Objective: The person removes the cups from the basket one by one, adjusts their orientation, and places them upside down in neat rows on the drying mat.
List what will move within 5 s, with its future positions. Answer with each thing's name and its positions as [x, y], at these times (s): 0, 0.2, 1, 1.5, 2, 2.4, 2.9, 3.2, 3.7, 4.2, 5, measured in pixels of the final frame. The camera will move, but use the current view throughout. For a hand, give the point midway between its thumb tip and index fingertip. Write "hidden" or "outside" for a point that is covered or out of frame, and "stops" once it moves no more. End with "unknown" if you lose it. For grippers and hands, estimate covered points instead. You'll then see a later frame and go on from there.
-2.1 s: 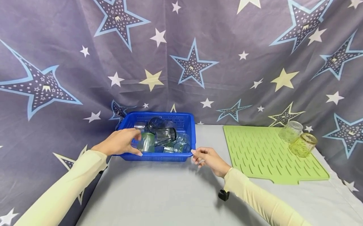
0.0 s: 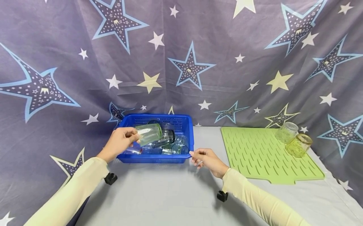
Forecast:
light green glass cup: [149, 134] [153, 130] [182, 142] [190, 142] [200, 143] [228, 143] [248, 146] [261, 147] [280, 152] [295, 157] [308, 161]
left hand: [136, 136] [141, 135] [170, 144] [177, 144] [184, 146] [187, 154] stops
right hand: [186, 155] [187, 155] [190, 137] [193, 137] [203, 136] [224, 137] [244, 141] [257, 143] [276, 148] [291, 153] [306, 158]

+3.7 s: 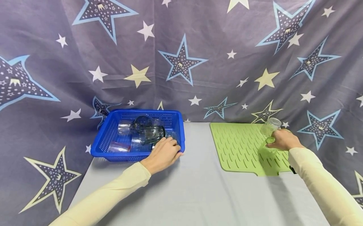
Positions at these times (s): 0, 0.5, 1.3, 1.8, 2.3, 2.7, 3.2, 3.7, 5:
light green glass cup: [267, 147] [280, 151] [292, 155] [293, 155] [293, 156] [294, 156] [297, 157] stops
right hand: [263, 143] [276, 147] [289, 152] unknown

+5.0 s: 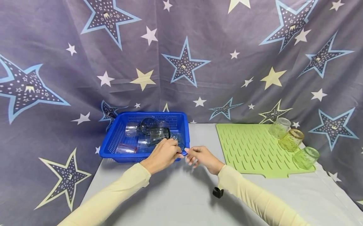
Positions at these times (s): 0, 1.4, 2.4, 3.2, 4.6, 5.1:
dark smoky glass cup: [147, 125] [146, 124] [134, 120] [143, 119] [173, 133] [177, 133]
left hand: [178, 155] [135, 127] [125, 118] [131, 117] [158, 131] [162, 132]
right hand: [181, 153] [182, 152] [182, 152] [182, 153] [179, 133] [180, 130]

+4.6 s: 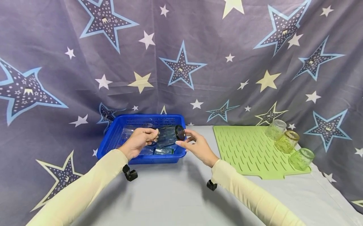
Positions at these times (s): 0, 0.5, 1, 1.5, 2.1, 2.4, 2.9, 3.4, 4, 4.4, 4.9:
dark smoky glass cup: [170, 135] [174, 135] [178, 136] [195, 132] [216, 133] [223, 133] [237, 127] [249, 126] [251, 126] stops
left hand: [156, 133] [159, 134] [163, 134] [176, 149] [176, 157] stops
right hand: [176, 135] [177, 132] [180, 133] [192, 128] [214, 130] [222, 128] [236, 124] [249, 122] [253, 122] stops

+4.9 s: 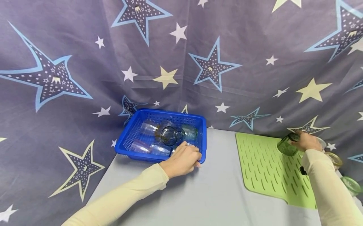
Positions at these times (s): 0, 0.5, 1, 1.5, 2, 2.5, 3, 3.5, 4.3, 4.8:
dark smoky glass cup: [289, 144] [290, 144] [292, 145] [298, 147] stops
left hand: [195, 162] [195, 163] [195, 163] [194, 165] [195, 163] [194, 163] [194, 161] [166, 139] [160, 133] [159, 132]
right hand: [286, 136] [290, 137] [293, 138] [264, 140] [233, 145] [205, 158] [198, 162] stops

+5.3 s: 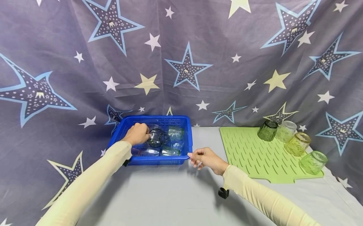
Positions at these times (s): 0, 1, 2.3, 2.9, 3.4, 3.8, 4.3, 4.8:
smoky gray glass cup: [158, 137] [160, 132] [176, 138] [182, 138] [195, 134] [201, 135] [212, 138] [227, 139]
left hand: [145, 136] [147, 135] [162, 144] [168, 144] [181, 156] stops
right hand: [184, 157] [184, 157] [182, 136] [186, 134] [199, 130] [205, 130] [214, 131] [226, 132]

